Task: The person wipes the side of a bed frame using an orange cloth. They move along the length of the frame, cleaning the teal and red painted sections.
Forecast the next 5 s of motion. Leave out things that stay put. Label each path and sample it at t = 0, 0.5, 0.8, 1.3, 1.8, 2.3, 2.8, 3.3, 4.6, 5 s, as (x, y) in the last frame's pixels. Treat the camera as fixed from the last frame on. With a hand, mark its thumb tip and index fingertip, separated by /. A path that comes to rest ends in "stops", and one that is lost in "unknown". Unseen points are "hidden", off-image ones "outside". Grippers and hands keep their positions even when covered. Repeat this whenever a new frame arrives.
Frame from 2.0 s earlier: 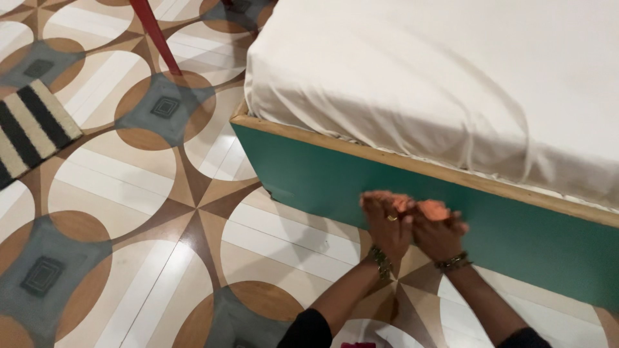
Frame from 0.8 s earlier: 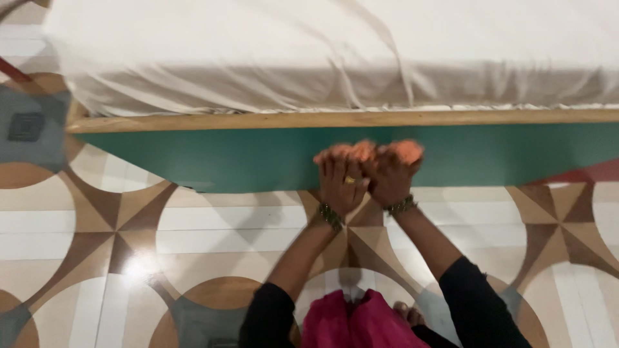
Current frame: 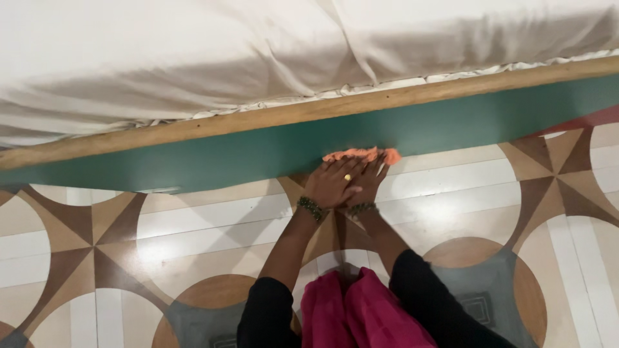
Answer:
orange cloth: (363, 155) (381, 125) (485, 109) (401, 154) (398, 132) (616, 112) (420, 153) (445, 114) (327, 106) (285, 159)
left hand: (360, 189)/(359, 161) (383, 164)/(380, 131) (475, 161)/(484, 121) (396, 184)/(407, 152) (393, 168)/(394, 140) (571, 169)/(567, 142) (413, 188)/(425, 158) (435, 150)/(438, 122) (332, 146)/(300, 117) (287, 174)/(239, 167)
right hand: (341, 172)/(363, 152) (358, 138)/(391, 113) (430, 108)/(479, 89) (365, 166)/(391, 150) (368, 148)/(406, 131) (528, 119)/(565, 108) (389, 159)/(402, 152) (388, 125)/(396, 106) (322, 146)/(321, 111) (296, 168)/(288, 153)

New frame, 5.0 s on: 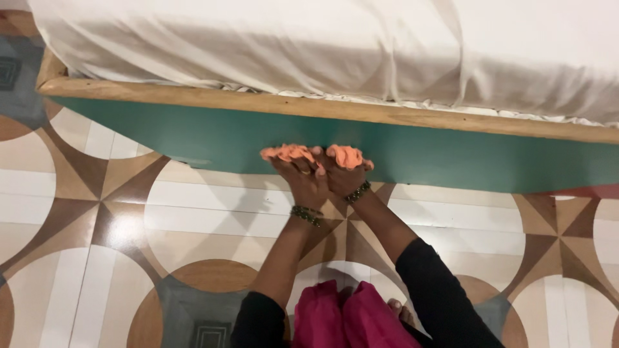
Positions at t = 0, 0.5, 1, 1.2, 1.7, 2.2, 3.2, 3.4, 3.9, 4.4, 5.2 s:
orange cloth: (317, 155) (368, 143) (225, 124) (231, 152) (329, 142) (153, 123) (116, 104) (109, 136) (213, 165) (250, 124) (307, 181)
left hand: (322, 168)/(275, 152) (363, 171)/(339, 140) (228, 138)/(181, 124) (233, 156)/(193, 153) (325, 163)/(300, 146) (160, 134)/(108, 129) (126, 120)/(49, 114) (115, 136)/(57, 138) (214, 169)/(196, 168) (246, 138)/(197, 129) (308, 197)/(293, 177)
right hand: (322, 167)/(317, 150) (371, 152)/(381, 139) (265, 124)/(237, 117) (249, 162)/(233, 151) (340, 154)/(332, 142) (178, 146)/(150, 129) (163, 138)/(132, 118) (136, 154)/(99, 138) (225, 179)/(206, 172) (275, 141)/(266, 128) (326, 193)/(314, 180)

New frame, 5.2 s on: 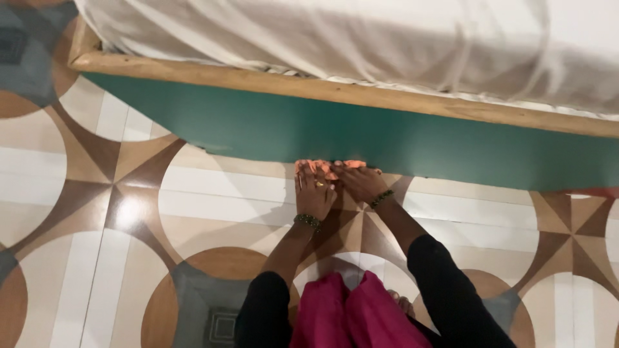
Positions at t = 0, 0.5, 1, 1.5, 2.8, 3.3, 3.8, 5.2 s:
orange cloth: (330, 167) (424, 104) (367, 154) (420, 154) (437, 149) outside (451, 168) (529, 183)
left hand: (332, 184)/(317, 163) (410, 123)/(417, 102) (357, 170)/(363, 156) (407, 179)/(414, 155) (407, 189)/(413, 155) (555, 189)/(588, 162) (436, 198)/(446, 175) (508, 204)/(530, 185)
right hand: (347, 180)/(336, 166) (417, 123)/(423, 113) (368, 167)/(373, 156) (415, 157)/(410, 141) (376, 144)/(411, 131) unknown

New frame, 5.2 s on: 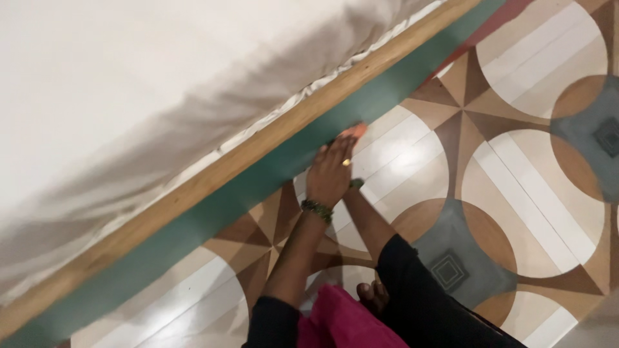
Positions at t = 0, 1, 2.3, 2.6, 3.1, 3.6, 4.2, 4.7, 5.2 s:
orange cloth: (354, 132) (267, 184) (189, 228) (236, 212) (191, 196) (131, 268) (214, 223) (32, 321) (172, 258)
left hand: (350, 162)/(351, 137) (252, 220)/(238, 208) (195, 243)/(161, 237) (238, 221)/(232, 210) (203, 221)/(146, 231) (134, 276)/(106, 283) (227, 232)/(197, 232) (18, 342)/outside (165, 262)/(147, 273)
right hand: (320, 152)/(341, 137) (234, 205)/(230, 188) (205, 236)/(191, 221) (257, 222)/(246, 212) (215, 204)/(202, 188) (164, 271)/(140, 263) (232, 229)/(215, 225) (91, 311)/(63, 309) (199, 261)/(185, 257)

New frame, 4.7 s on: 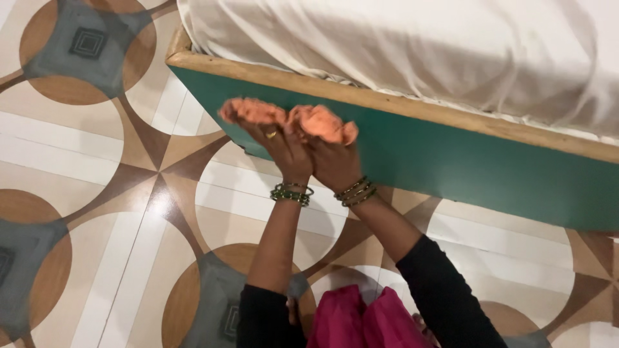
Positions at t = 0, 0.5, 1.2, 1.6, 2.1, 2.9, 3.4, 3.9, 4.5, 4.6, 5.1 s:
orange cloth: (290, 120) (333, 161) (226, 84) (244, 138) (294, 158) (277, 150) (319, 119) (330, 150) (304, 85) (259, 66) (293, 65)
left hand: (286, 126)/(248, 109) (329, 160)/(305, 154) (224, 95)/(166, 80) (248, 147)/(233, 137) (296, 157)/(277, 149) (278, 154)/(250, 143) (322, 129)/(281, 108) (331, 155)/(310, 140) (301, 117)/(251, 84) (254, 88)/(232, 56) (288, 83)/(256, 54)
right hand: (306, 148)/(300, 130) (347, 182)/(340, 169) (255, 123)/(247, 98) (263, 156)/(250, 142) (311, 177)/(301, 163) (302, 174)/(296, 163) (329, 149)/(330, 126) (339, 171)/(337, 154) (312, 126)/(310, 98) (273, 103)/(261, 70) (304, 91)/(304, 65)

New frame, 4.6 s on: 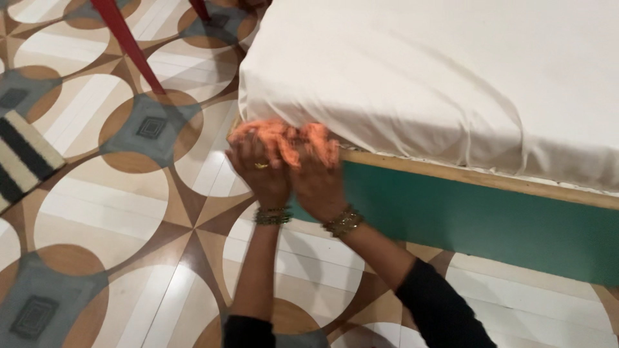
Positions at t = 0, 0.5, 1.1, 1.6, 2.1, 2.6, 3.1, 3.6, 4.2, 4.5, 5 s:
orange cloth: (285, 141) (311, 141) (387, 154) (259, 134) (436, 158) (319, 145) (520, 174) (446, 174) outside (585, 186) (419, 163)
left hand: (281, 157)/(266, 134) (307, 154)/(284, 133) (371, 175)/(367, 152) (248, 146)/(232, 127) (421, 176)/(419, 157) (319, 151)/(297, 141) (503, 197)/(505, 172) (435, 193)/(438, 171) outside (541, 204)/(559, 185) (399, 181)/(394, 154)
right hand: (295, 168)/(287, 145) (319, 160)/(320, 142) (380, 175)/(387, 153) (253, 158)/(250, 134) (425, 173)/(440, 155) (322, 171)/(323, 150) (498, 194)/(515, 178) (431, 195)/(442, 176) outside (541, 198)/(575, 181) (399, 187)/(408, 163)

